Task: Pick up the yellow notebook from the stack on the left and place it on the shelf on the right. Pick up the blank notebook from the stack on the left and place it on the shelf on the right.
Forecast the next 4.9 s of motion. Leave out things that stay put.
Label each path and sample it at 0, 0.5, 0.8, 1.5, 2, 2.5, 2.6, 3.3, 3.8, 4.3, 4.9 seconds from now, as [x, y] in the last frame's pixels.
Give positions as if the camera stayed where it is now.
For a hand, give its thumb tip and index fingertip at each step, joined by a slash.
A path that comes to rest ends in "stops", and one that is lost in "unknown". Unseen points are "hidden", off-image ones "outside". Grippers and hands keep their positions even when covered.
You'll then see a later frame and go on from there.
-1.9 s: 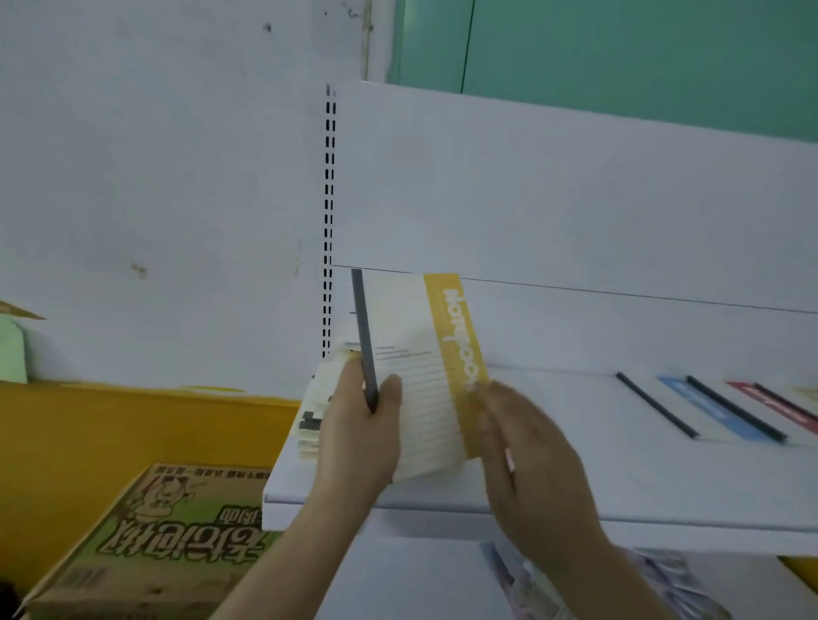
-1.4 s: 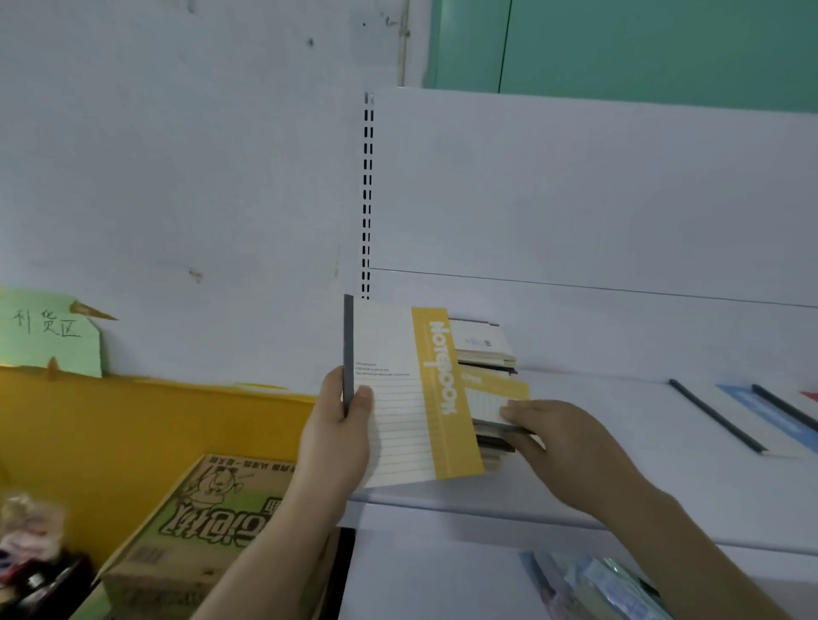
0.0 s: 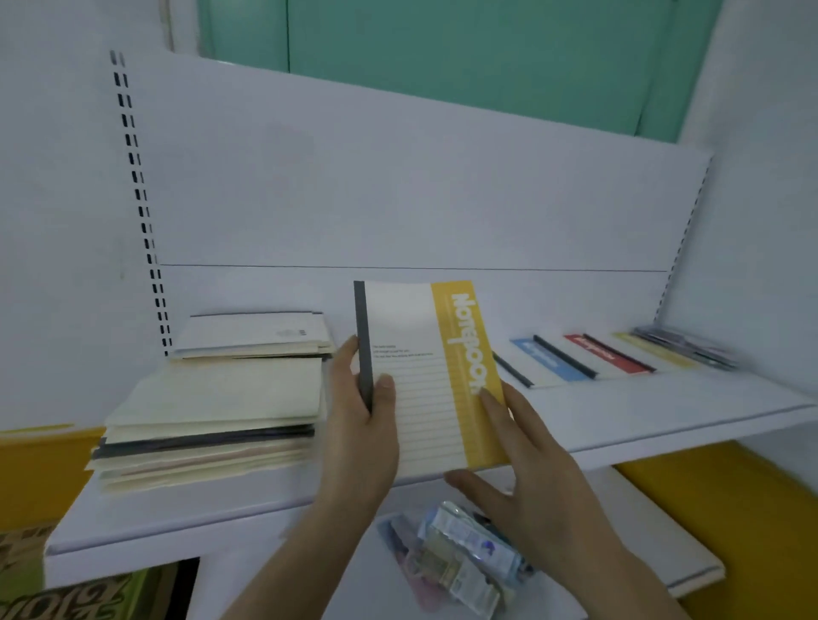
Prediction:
yellow-striped notebooks: [428, 377] [679, 388] [725, 387] [666, 349] [641, 353] [642, 353] stops
left hand: [383, 372]/[363, 334] [737, 473]/[664, 360] [752, 436]/[706, 365] [698, 367]/[659, 356] [667, 369]/[635, 363] [663, 369]/[640, 368] [664, 368]/[641, 366] [667, 358]/[634, 333] [614, 399]/[575, 369] [440, 466]/[380, 433] [239, 413]/[192, 393]
right hand: [450, 468]/[484, 378] [734, 476]/[746, 420] [775, 441]/[782, 399] [713, 370]/[703, 358] [687, 367]/[674, 365] [682, 366]/[681, 364] [686, 365]/[682, 364] [691, 361]/[662, 337] [668, 403]/[608, 365] [483, 463]/[436, 404] [282, 412]/[275, 379]

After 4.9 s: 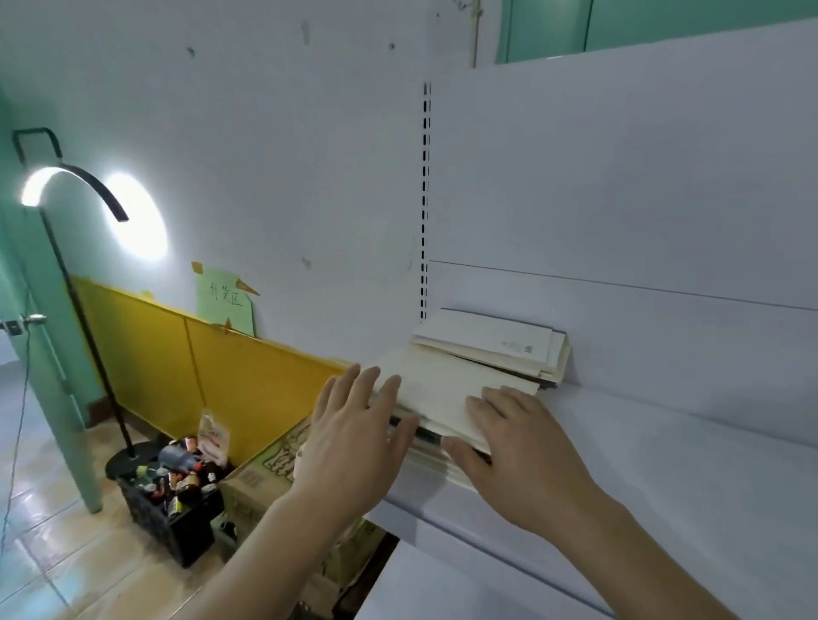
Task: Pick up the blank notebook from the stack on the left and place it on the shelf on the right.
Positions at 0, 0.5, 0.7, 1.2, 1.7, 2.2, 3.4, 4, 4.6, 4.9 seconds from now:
blank cream notebooks: [447, 390] [425, 388] [409, 364] [398, 374] [385, 370] [413, 369] outside [799, 492] [810, 495] [810, 495]
left hand: [416, 411]/[395, 377] [388, 393]/[385, 351] [393, 379]/[420, 389] [340, 358]/[354, 344] [323, 352]/[335, 339] [380, 360]/[395, 341] [777, 462]/[761, 443] outside/[728, 467] [788, 541]/[752, 463] [783, 537]/[746, 466]
right hand: [446, 429]/[466, 390] [452, 417]/[470, 414] [420, 435]/[444, 420] [455, 449]/[485, 394] [521, 418]/[529, 429] [394, 438]/[428, 404] outside outside outside outside

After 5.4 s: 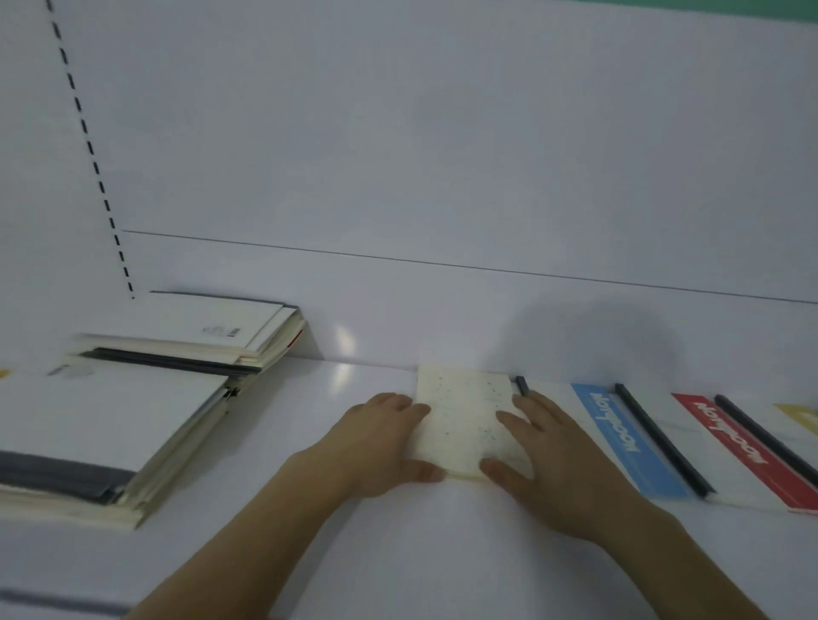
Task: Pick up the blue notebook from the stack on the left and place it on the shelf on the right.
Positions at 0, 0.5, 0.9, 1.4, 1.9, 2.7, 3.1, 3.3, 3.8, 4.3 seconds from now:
blue-striped notebooks: [100, 422] [100, 422] [100, 422] [142, 404] [130, 291] [88, 293] [108, 287] [116, 289] [292, 395] [610, 439]
left hand: [444, 467]/[428, 400] [236, 389]/[240, 362] [10, 468]/[77, 391] outside/[74, 420] outside outside outside outside [175, 430]/[214, 390] [553, 458]/[528, 376]
right hand: [482, 452]/[496, 396] [243, 449]/[272, 394] [13, 483]/[124, 406] [15, 466]/[82, 427] [35, 376]/[110, 290] [25, 294]/[104, 298] [37, 251]/[98, 168] [69, 367]/[178, 310] [281, 468]/[319, 491] [679, 561]/[730, 472]

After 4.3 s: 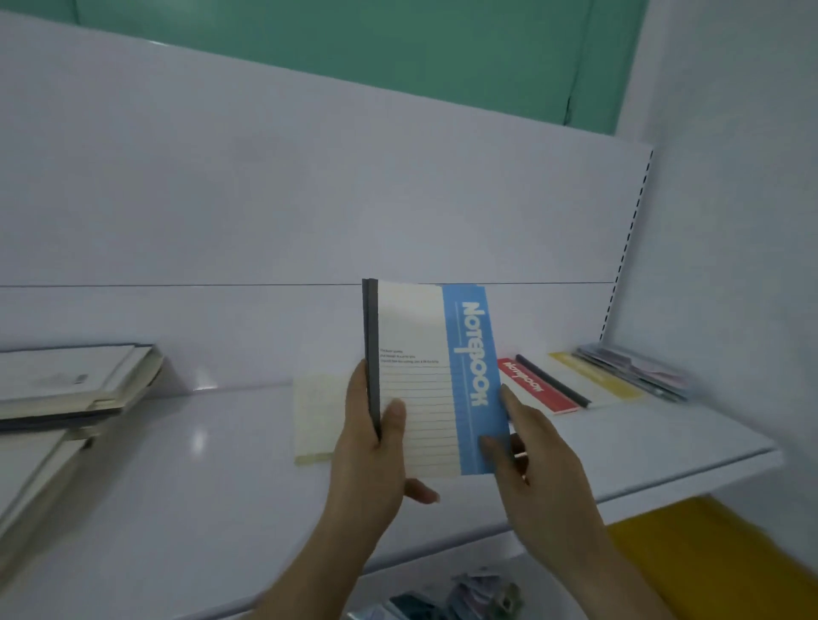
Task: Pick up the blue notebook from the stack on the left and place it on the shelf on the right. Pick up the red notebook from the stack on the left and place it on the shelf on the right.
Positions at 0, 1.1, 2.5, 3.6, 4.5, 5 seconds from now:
blue-striped notebooks: [435, 380] [450, 393] [441, 396] stops
red-striped notebooks: [28, 473] [28, 473] [28, 473] [28, 473] outside outside
left hand: [399, 398]/[376, 348] [455, 429]/[413, 421] [389, 418]/[365, 391] outside outside outside
right hand: [476, 436]/[495, 379] [485, 416]/[472, 389] [434, 440]/[411, 388] outside outside outside

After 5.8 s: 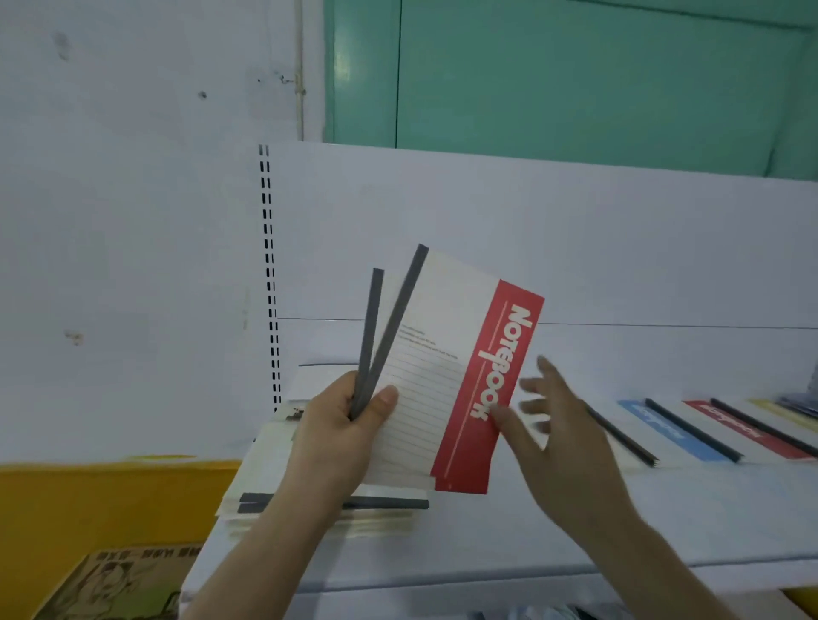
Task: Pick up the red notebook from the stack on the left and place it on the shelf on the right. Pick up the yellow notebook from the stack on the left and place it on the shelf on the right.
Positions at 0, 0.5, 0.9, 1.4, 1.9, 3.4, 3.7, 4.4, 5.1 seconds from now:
red-striped notebooks: [447, 371] [544, 428] [698, 437] outside [754, 417] [712, 427] stops
left hand: [390, 381]/[394, 390] [504, 452]/[507, 421] [676, 457]/[672, 428] [817, 436]/[796, 394] [773, 426]/[731, 396] [773, 440]/[725, 405] [763, 444]/[714, 418] [596, 557]/[538, 511] [384, 495]/[332, 454]
right hand: [491, 410]/[526, 359] [581, 456]/[589, 420] [775, 483]/[773, 429] outside outside/[808, 419] [816, 449]/[776, 420] outside/[769, 421] [680, 586]/[597, 498] [391, 499]/[378, 463]

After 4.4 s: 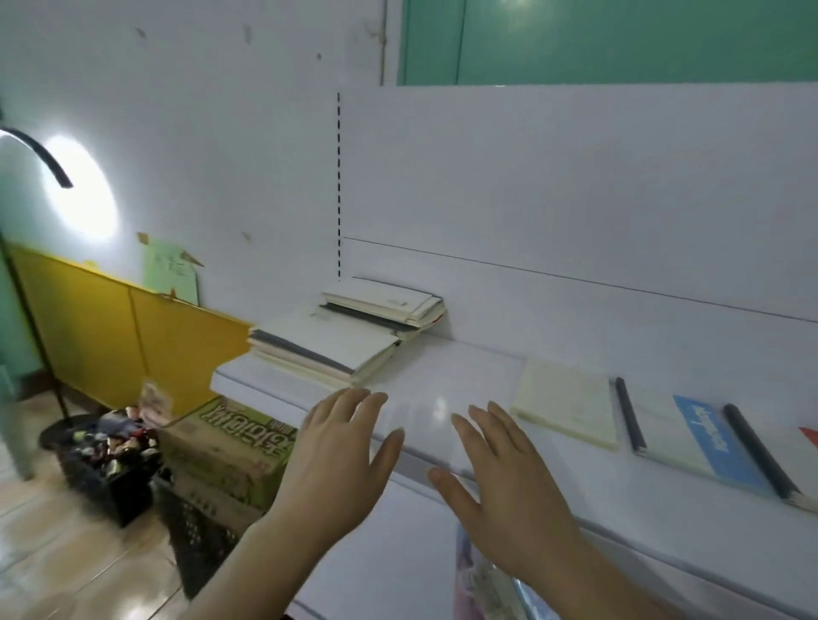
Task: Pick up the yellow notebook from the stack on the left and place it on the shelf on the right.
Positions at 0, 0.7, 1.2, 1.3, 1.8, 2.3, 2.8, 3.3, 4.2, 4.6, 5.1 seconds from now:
yellow-striped notebooks: [326, 337] [326, 337] [346, 337] [342, 329] [343, 284] [364, 281] [359, 288] [381, 304] [680, 438] outside outside
left hand: [402, 426]/[387, 386] [316, 351]/[311, 324] [278, 324]/[293, 326] [267, 308]/[283, 312] [260, 280]/[265, 281] [261, 273]/[265, 291] [263, 268]/[263, 285] [290, 289]/[301, 288] [594, 416]/[592, 361] outside outside
right hand: [441, 463]/[454, 403] [319, 355]/[340, 341] [303, 329]/[317, 329] [304, 324]/[310, 310] [323, 364]/[358, 332] [329, 286]/[346, 292] [329, 253]/[368, 218] [331, 315]/[363, 294] [647, 536]/[758, 484] outside outside

